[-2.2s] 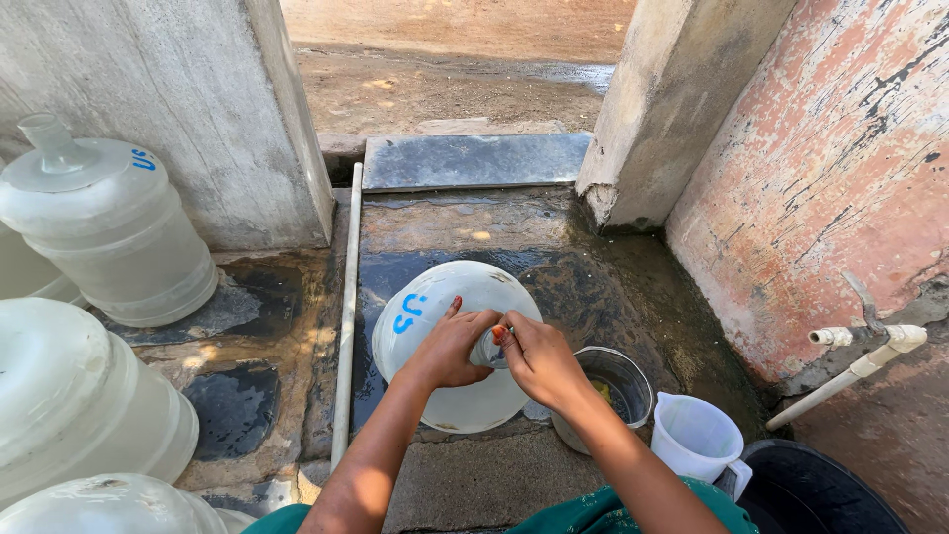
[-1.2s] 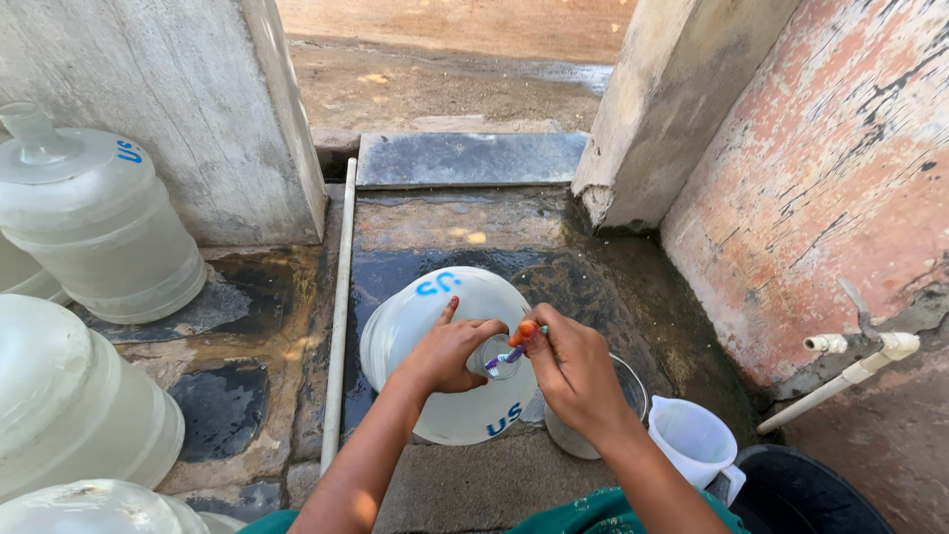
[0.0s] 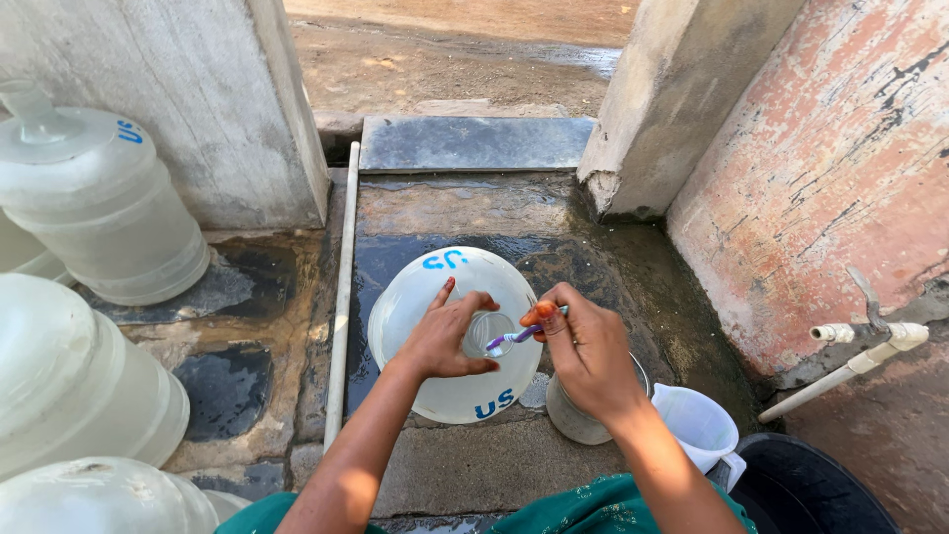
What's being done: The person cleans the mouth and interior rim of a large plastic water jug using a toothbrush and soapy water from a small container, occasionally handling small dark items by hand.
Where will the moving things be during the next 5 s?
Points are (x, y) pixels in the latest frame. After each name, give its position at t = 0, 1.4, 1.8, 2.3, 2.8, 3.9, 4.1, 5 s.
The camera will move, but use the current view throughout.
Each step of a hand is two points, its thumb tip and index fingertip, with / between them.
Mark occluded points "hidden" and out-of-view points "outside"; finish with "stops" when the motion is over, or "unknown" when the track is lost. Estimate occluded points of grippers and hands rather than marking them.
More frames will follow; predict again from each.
purple and white toothbrush: (522, 334) (493, 335) (495, 335) (495, 331) (495, 333) (517, 330) (494, 336) (504, 338)
left hand: (490, 367)/(487, 307) (490, 363)/(490, 298) (487, 363)/(492, 307) (479, 359)/(490, 304) (484, 367)/(501, 314) (478, 370)/(495, 309) (475, 373)/(491, 309) (471, 362)/(485, 305)
right hand: (544, 309)/(537, 325) (497, 323)/(503, 326) (498, 320)/(499, 322) (497, 319)/(499, 323) (501, 318)/(506, 321) (535, 306)/(528, 315) (492, 317)/(494, 321) (520, 323)/(516, 333)

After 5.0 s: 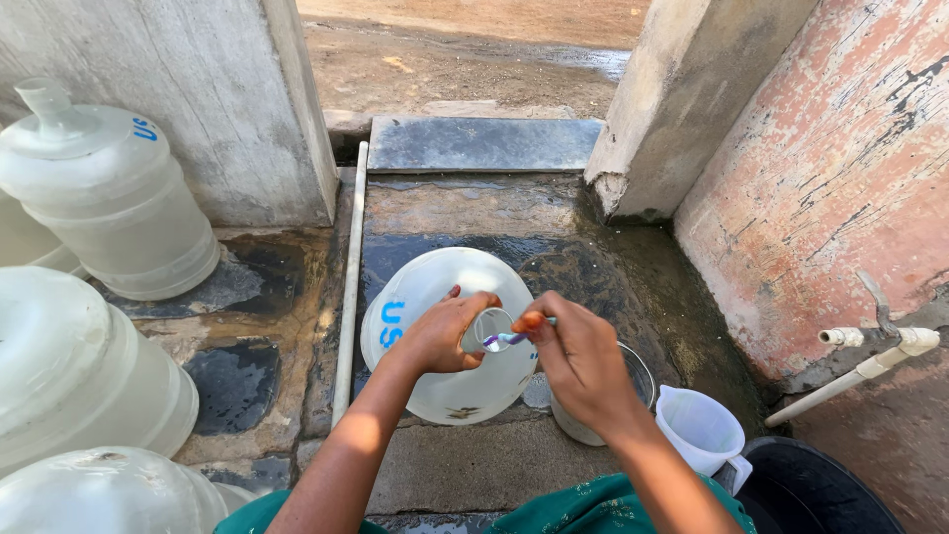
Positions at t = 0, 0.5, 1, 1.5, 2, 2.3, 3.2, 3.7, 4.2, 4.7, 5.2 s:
purple and white toothbrush: (517, 335) (504, 326) (504, 327) (497, 329) (502, 325) (527, 324) (497, 334) (507, 326) (519, 333) (518, 330) (509, 325)
left hand: (481, 358)/(497, 302) (485, 358)/(494, 302) (480, 362)/(499, 309) (482, 362)/(496, 305) (512, 361)/(509, 294) (500, 352)/(503, 298) (489, 358)/(507, 303) (494, 344)/(494, 294) (481, 355)/(496, 305) (478, 353)/(491, 303) (494, 347)/(485, 294)
right hand: (534, 321)/(529, 330) (513, 306)/(511, 317) (507, 304)/(505, 314) (495, 308)/(501, 314) (501, 314)/(508, 312) (547, 305)/(540, 313) (496, 320)/(505, 322) (518, 315)/(520, 319) (537, 320)/(533, 326) (536, 318)/(531, 323) (518, 311)/(519, 317)

